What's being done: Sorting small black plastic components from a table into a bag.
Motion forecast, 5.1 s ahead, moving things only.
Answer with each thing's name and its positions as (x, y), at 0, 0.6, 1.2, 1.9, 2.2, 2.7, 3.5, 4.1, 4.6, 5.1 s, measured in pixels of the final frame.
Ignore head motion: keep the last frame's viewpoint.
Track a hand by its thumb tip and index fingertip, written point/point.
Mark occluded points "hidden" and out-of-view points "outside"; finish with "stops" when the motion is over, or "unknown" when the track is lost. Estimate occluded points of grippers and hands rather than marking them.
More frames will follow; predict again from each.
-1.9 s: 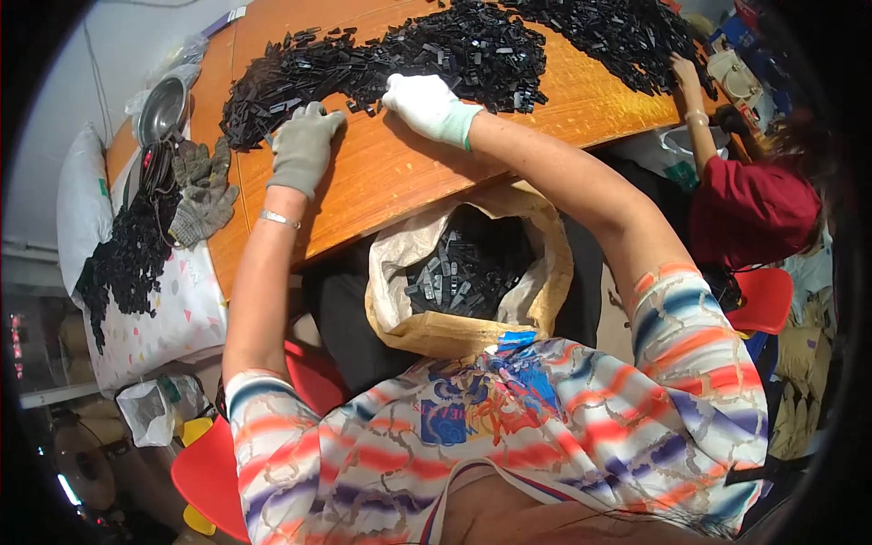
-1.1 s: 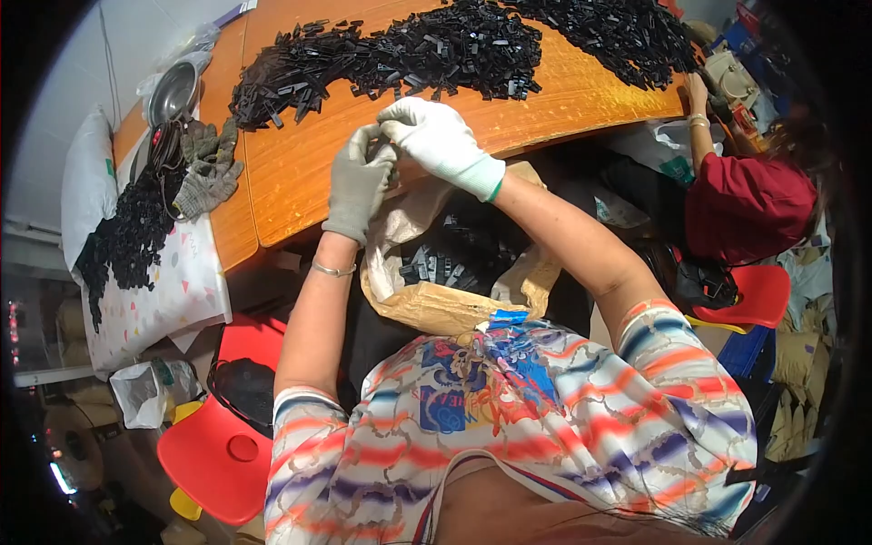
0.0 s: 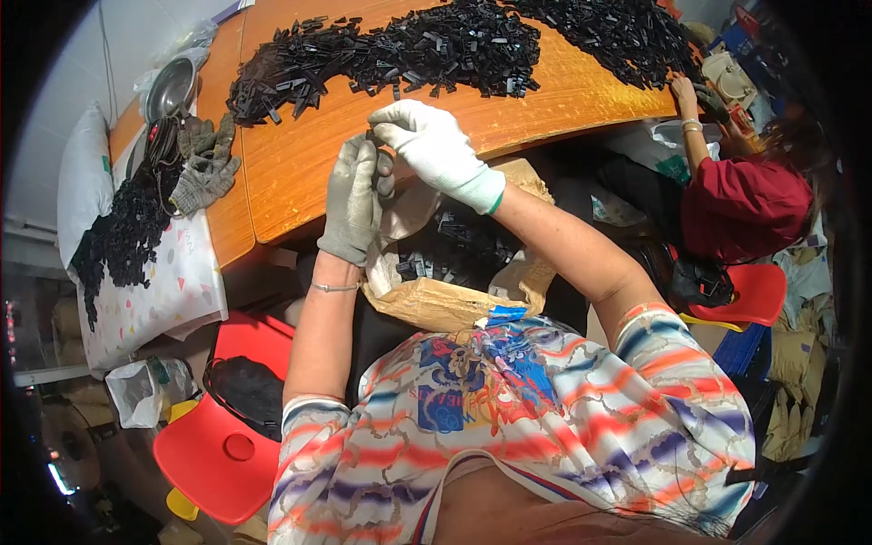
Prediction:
small black plastic component: (372, 138) (377, 150) (397, 120) hidden hidden hidden hidden hidden hidden hidden
small black plastic component: hidden hidden hidden hidden hidden (303, 106) (342, 130) (340, 128) (341, 137) (365, 143)
left hand: (367, 144)/(379, 135) (373, 150)/(382, 153) (385, 132)/(393, 133) (401, 219)/(408, 215) (395, 217)/(396, 194) (302, 109)/(293, 102) (338, 129)/(342, 121) (325, 139)/(340, 126) (335, 143)/(346, 137) (349, 149)/(361, 160)
right hand: (381, 127)/(377, 120) (385, 154)/(385, 145) (401, 117)/(402, 112) (396, 155)/(409, 158) (388, 90)/(398, 89) (388, 99)/(382, 99) (352, 131)/(352, 120) (351, 116)/(350, 109) (347, 135)/(346, 124) (364, 158)/(367, 151)

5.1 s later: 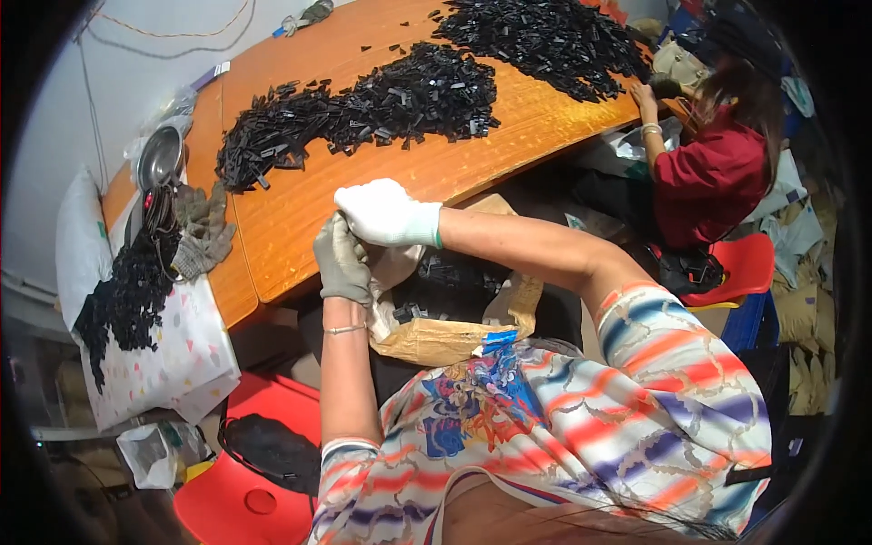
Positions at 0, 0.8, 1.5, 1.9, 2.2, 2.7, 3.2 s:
small black plastic component: (349, 200) (383, 207) hidden hidden hidden hidden hidden
small black plastic component: hidden hidden hidden hidden (303, 194) (315, 189) (322, 196)
left hand: (335, 207)/(348, 216) (379, 214)/(390, 221) (268, 194)/(267, 178) (268, 189)/(275, 181) (289, 204)/(297, 188) (312, 192)/(302, 191) (318, 198)/(326, 192)
right hand: (350, 213)/(351, 207) (386, 205)/(388, 212) (376, 143)/(374, 139) (366, 151)/(371, 145) (362, 169)/(369, 169) (359, 192)/(365, 200) (339, 176)/(336, 172)

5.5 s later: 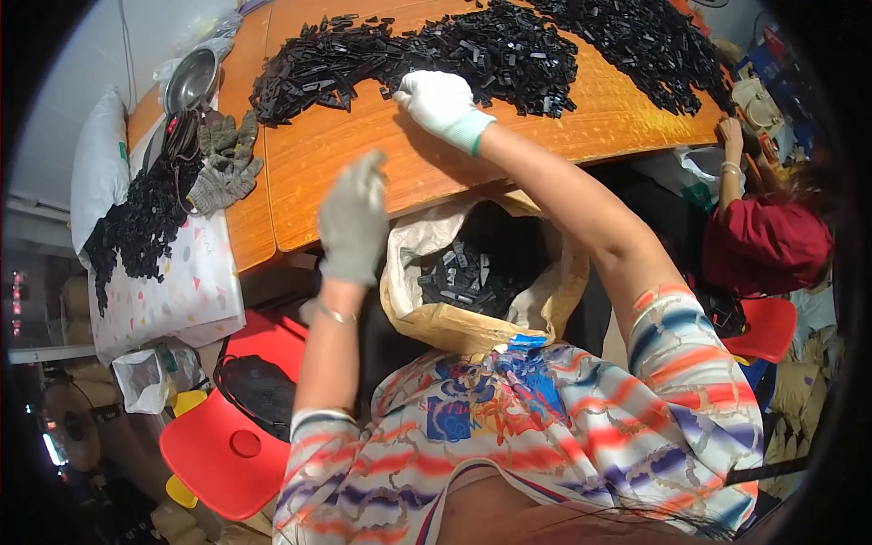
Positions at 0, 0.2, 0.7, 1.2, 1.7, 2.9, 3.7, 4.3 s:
small black plastic component: hidden (336, 106) (333, 125) (327, 132) (348, 148) (360, 161) (373, 153) hidden
left hand: (378, 180)/(380, 159) (326, 109)/(330, 98) (325, 126)/(320, 119) (329, 137)/(321, 130) (334, 146)/(352, 137) (350, 159)/(360, 156) (369, 161)/(385, 162) (420, 228)/(427, 225)
right hand: (395, 96)/(410, 99) (395, 98)/(399, 98) (404, 124)/(406, 120) (385, 156)/(395, 156) (365, 135)/(362, 130) (366, 164)/(370, 153) (386, 139)/(387, 133) (400, 156)/(406, 157)

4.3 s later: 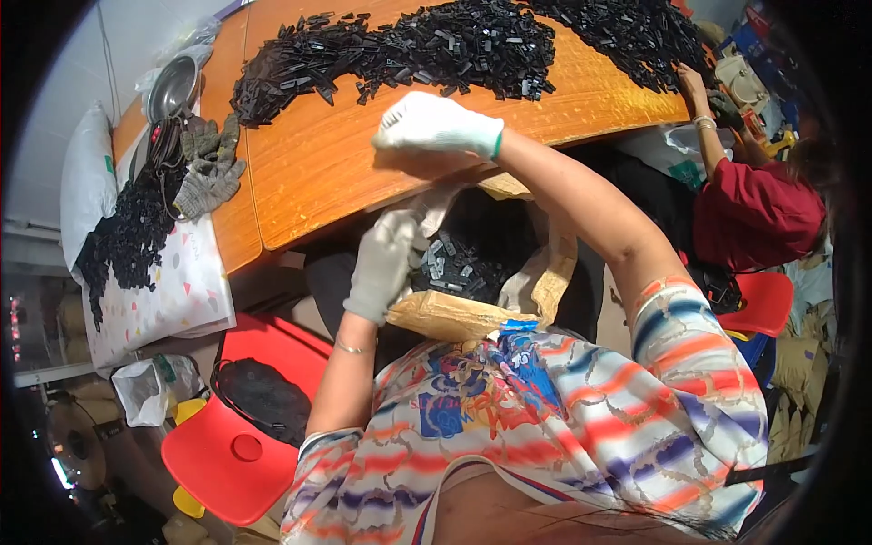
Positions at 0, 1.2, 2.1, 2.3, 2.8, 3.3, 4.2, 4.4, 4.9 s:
small black plastic component: hidden (321, 110) (343, 133) (350, 134) (363, 137) (377, 140) hidden hidden hidden
left hand: (409, 217)/(415, 215) (320, 111)/(324, 106) (338, 139)/(349, 131) (343, 141)/(354, 137) (362, 128)/(374, 138) (364, 157)/(381, 158) (363, 179)/(364, 150) (319, 96)/(322, 79) (325, 92)/(321, 89)
right hand: (385, 147)/(391, 148) (390, 109)/(387, 108) (348, 122)/(347, 118) (354, 137)/(357, 126) (374, 139)/(382, 134) (395, 131)/(381, 126) (367, 108)/(376, 108) (331, 100)/(349, 95) (358, 103)/(358, 105)

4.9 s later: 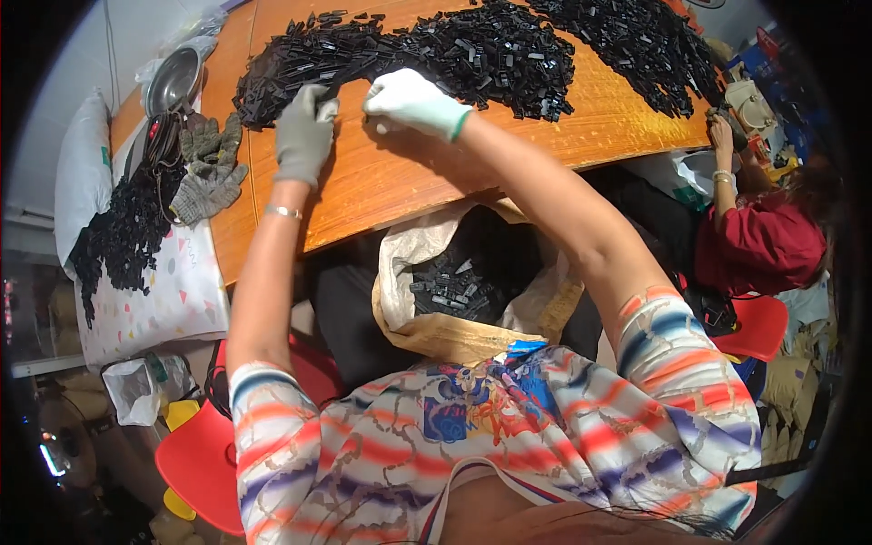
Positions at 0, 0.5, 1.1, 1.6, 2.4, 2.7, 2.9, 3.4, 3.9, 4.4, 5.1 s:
small black plastic component: (327, 99) (367, 141) (355, 160) (358, 160) (388, 153) (399, 150) (410, 177) hidden hidden hidden hidden
left hand: (334, 95)/(330, 91) (374, 150)/(370, 143) (351, 175)/(363, 160) (353, 175)/(363, 162) (367, 160)/(384, 171) (390, 166)/(404, 168) (401, 187)/(409, 188) (442, 257)/(442, 239) (276, 117)/(264, 88) (318, 136)/(314, 104) (314, 134)/(314, 119)
right hand: (370, 109)/(369, 111) (393, 146)/(388, 150) (380, 152)/(367, 137) (372, 154)/(366, 137) (385, 172)/(394, 162) (413, 145)/(408, 140) (430, 170)/(417, 167) (439, 189)/(454, 194) (415, 84)/(417, 77) (400, 91)/(385, 84) (387, 112)/(386, 107)

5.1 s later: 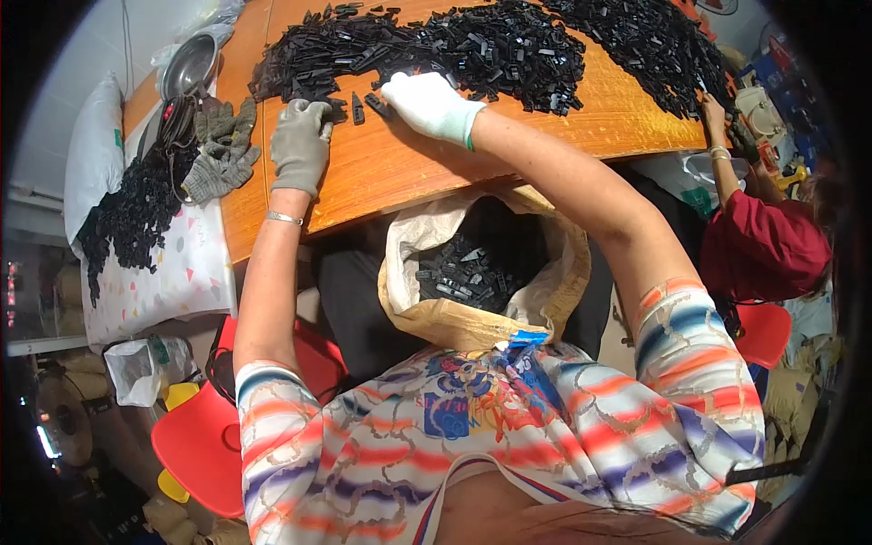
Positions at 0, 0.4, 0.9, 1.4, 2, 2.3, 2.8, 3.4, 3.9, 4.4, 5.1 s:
small black plastic component: (331, 116) (318, 110) (349, 135) (385, 148) (378, 156) (374, 152) (377, 148) (394, 154) (408, 160) hidden hidden
left hand: (326, 121)/(326, 107) (326, 116)/(323, 108) (341, 150)/(360, 132) (366, 156)/(377, 136) (365, 155)/(386, 151) (365, 160)/(382, 155) (368, 163)/(380, 157) (392, 142)/(406, 162) (397, 170)/(409, 173) (441, 229)/(449, 231) (371, 106)/(372, 100)
right hand: (398, 101)/(397, 97) (398, 107)/(393, 97) (380, 130)/(369, 120) (390, 127)/(382, 112) (398, 134)/(390, 119) (392, 140)/(383, 125) (390, 146)/(386, 131) (410, 159)/(417, 151) (431, 158)/(418, 146) (448, 186)/(457, 186) (409, 95)/(417, 91)

